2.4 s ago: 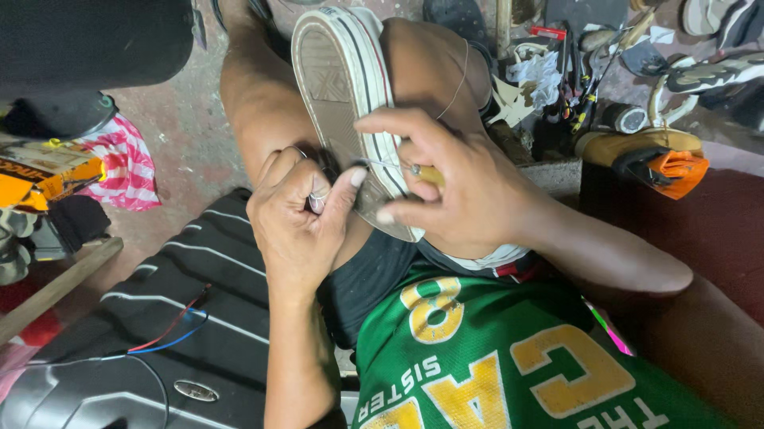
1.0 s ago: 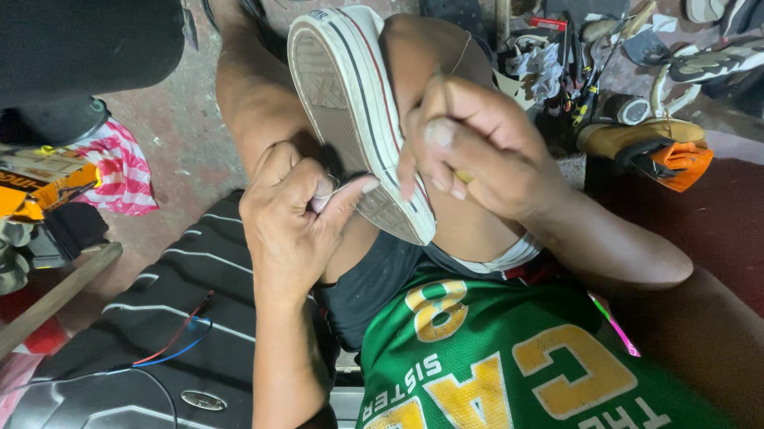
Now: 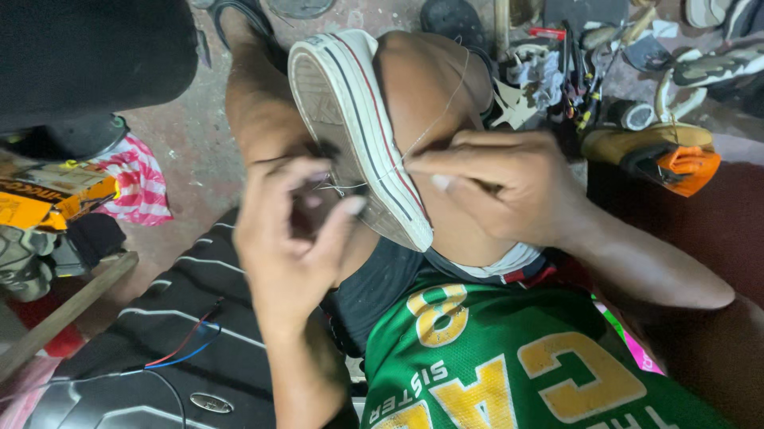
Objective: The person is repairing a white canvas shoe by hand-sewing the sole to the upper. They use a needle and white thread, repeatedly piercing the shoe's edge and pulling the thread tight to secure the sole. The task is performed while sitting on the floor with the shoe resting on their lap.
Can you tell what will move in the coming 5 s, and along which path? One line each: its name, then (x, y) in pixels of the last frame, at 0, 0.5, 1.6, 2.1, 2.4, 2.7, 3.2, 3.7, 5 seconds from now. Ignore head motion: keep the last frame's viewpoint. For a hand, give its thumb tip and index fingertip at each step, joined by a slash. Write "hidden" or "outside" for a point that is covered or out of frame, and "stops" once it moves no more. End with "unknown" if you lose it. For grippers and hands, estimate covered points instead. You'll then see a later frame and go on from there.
white canvas shoe: (355, 141) (360, 133) (360, 145) (360, 148) (358, 152) (366, 149) (369, 152) (366, 147) (352, 143)
wooden-handled sewing awl: (436, 172) (420, 171) (441, 149) (430, 152) (417, 157) (431, 156) (412, 167) (407, 167) (492, 153)
white thread: (358, 185) (361, 176) (356, 178) (350, 184) (350, 184) (355, 197) (358, 193) (370, 181) (401, 158)
left hand: (346, 201)/(308, 173) (380, 192)/(343, 154) (379, 190)/(338, 159) (375, 190)/(338, 159) (375, 192)/(338, 165) (345, 215)/(328, 205) (328, 182)/(339, 169) (356, 186)/(345, 171) (404, 192)/(347, 156)
right hand: (452, 169)/(424, 159) (436, 176)/(401, 159) (408, 161)/(425, 148) (394, 166)/(420, 151) (384, 170)/(405, 154) (411, 170)/(422, 160) (411, 176)/(415, 165) (405, 177)/(417, 166) (453, 156)/(517, 147)

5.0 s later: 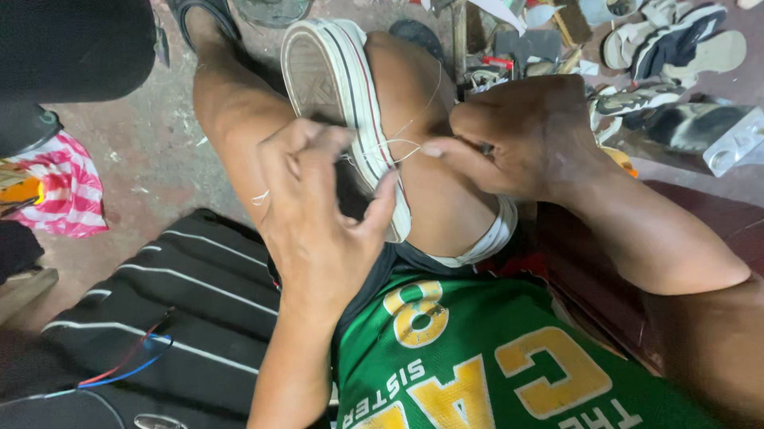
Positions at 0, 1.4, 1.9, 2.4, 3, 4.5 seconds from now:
white canvas shoe: (346, 122) (363, 124) (362, 119) (354, 131) (353, 126) (359, 130)
wooden-handled sewing awl: (470, 148) (510, 54) (437, 167) (427, 171) (404, 174) (431, 153)
white thread: (388, 145) (424, 113) (392, 149) (347, 174) (348, 180) (352, 174)
left hand: (392, 177)/(342, 132) (408, 196)/(343, 81) (401, 186)/(326, 82) (349, 199)/(323, 171) (336, 188)/(300, 207) (343, 198)/(313, 156)
right hand: (434, 150)/(493, 143) (479, 81)/(483, 77) (444, 156)/(427, 116) (390, 216)/(383, 143) (368, 193)/(363, 148) (384, 218)/(416, 140)

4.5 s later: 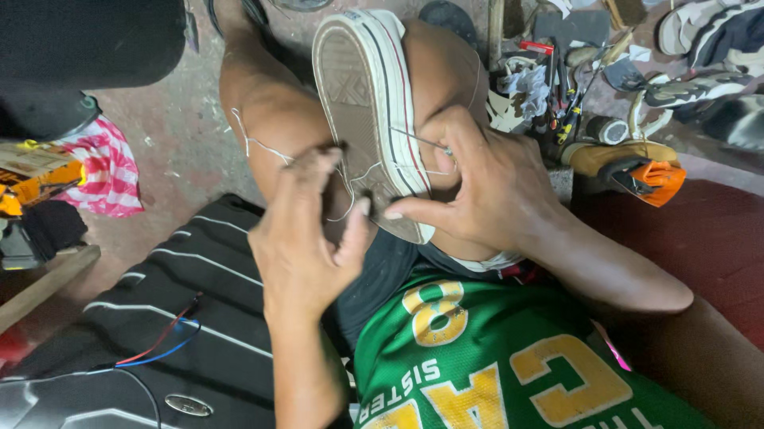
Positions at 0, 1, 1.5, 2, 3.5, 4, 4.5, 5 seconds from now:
white canvas shoe: (370, 125) (369, 120) (369, 120) (370, 118) (379, 119) (390, 122) (376, 124) (378, 123)
wooden-handled sewing awl: (446, 150) (439, 147) (432, 146) (427, 145) (449, 137) (491, 123) (439, 155) (439, 156)
white thread: (362, 175) (378, 162) (378, 162) (371, 169) (360, 169) (357, 168) (365, 161) (367, 160)
left hand: (353, 199)/(321, 157) (370, 179)/(353, 171) (372, 178)/(354, 169) (376, 171)/(349, 185) (382, 173)/(326, 185) (291, 168)/(275, 180) (378, 178)/(336, 130) (395, 178)/(347, 120)
right hand: (396, 217)/(431, 136) (399, 196)/(428, 142) (397, 201)/(424, 143) (398, 203)/(420, 143) (447, 131)/(455, 157) (497, 89)/(482, 111) (450, 158)/(419, 141) (447, 163)/(417, 144)

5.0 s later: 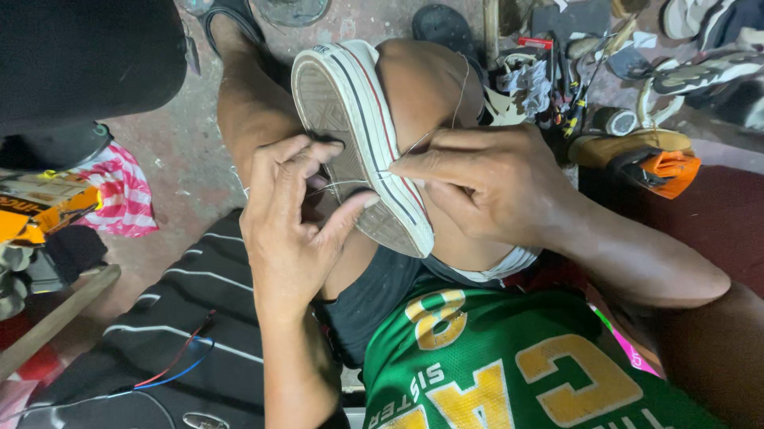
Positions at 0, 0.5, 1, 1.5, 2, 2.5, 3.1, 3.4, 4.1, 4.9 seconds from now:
white canvas shoe: (358, 147) (353, 157) (346, 160) (358, 160) (359, 159) (361, 153) (355, 147) (352, 154) (354, 138) (357, 149)
wooden-handled sewing awl: (420, 174) (428, 161) (411, 159) (424, 166) (422, 167) (400, 169) (413, 158) (472, 139) (447, 160) (454, 165)
white thread: (350, 182) (339, 189) (329, 189) (350, 200) (353, 189) (363, 178) (352, 176) (393, 166) (411, 173) (390, 179)
left hand: (379, 197)/(327, 147) (371, 198)/(320, 149) (366, 198)/(314, 147) (333, 217)/(312, 213) (317, 186)/(330, 175) (346, 183)/(331, 165) (372, 186)/(332, 161) (384, 190)/(321, 163) (406, 192)/(402, 175) (340, 183)/(324, 163)
right hand: (429, 180)/(397, 164) (401, 168)/(413, 159) (380, 170)/(398, 159) (400, 175)/(404, 166) (405, 181)/(404, 168) (403, 180)/(413, 163) (396, 181)/(451, 161) (451, 149)/(508, 145) (434, 176)/(485, 161) (445, 182)/(449, 170)

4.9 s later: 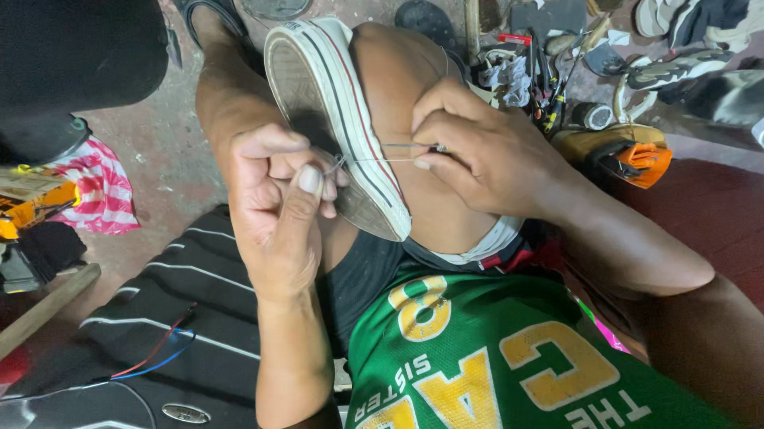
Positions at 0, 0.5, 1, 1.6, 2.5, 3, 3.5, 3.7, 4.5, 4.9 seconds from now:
wooden-handled sewing awl: (434, 147) (394, 157) (407, 155) (424, 152) (382, 162) (434, 163) (402, 141) (416, 144) (416, 104) (440, 85)
white thread: (370, 160) (360, 169) (394, 144) (352, 160) (302, 180) (334, 162) (323, 158) (337, 168) (356, 163) (365, 154)
left hand: (319, 162)/(302, 141) (393, 181)/(322, 80) (392, 191)/(294, 93) (337, 201)/(301, 152) (243, 197)/(223, 237) (316, 184)/(277, 162) (298, 161)/(290, 186) (281, 184)/(288, 178) (359, 177)/(300, 189) (345, 163)/(304, 178)
right hand: (426, 164)/(430, 152) (377, 178)/(378, 160) unknown

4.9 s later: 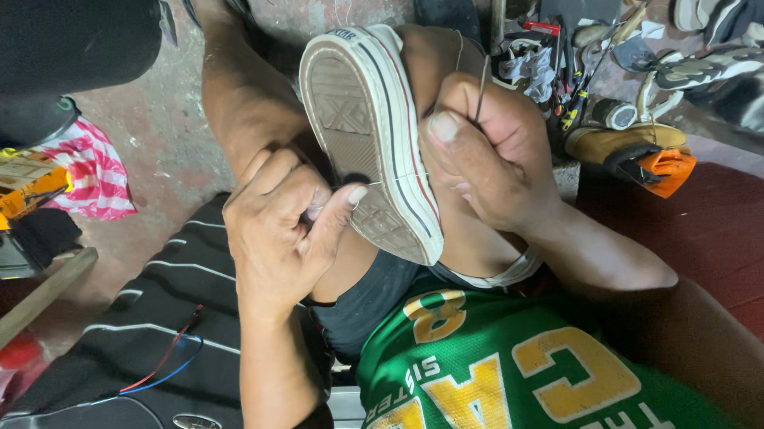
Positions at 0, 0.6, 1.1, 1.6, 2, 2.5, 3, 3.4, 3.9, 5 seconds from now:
white canvas shoe: (368, 143) (364, 156) (361, 152) (358, 161) (357, 163) (361, 163) (361, 161) (364, 158) (361, 157) (355, 145)
wooden-handled sewing awl: (476, 119) (532, 100) (449, 178) (428, 177) (420, 161) (423, 168) (418, 168) (412, 170) (400, 171) (491, 159)
white thread: (384, 181) (340, 179) (340, 179) (340, 179) (340, 179) (338, 207) (352, 193) (360, 178) (362, 180) (422, 142)
left hand: (363, 190)/(319, 206) (213, 188)/(167, 185) (376, 200)/(327, 135) (372, 203)/(328, 148) (369, 206)/(326, 147) (300, 221)/(292, 221) (319, 184)/(331, 172) (343, 188)/(333, 177) (341, 184)/(319, 157) (415, 177)/(399, 144)
right hand: (443, 125)/(464, 161) (534, 90)/(501, 82) (429, 177)/(396, 164) (421, 172)/(397, 164) (393, 170)/(404, 159) (408, 176)/(402, 165) (407, 181)/(404, 170) (405, 179)/(411, 169) (387, 190)/(428, 164) (450, 167)/(518, 164)

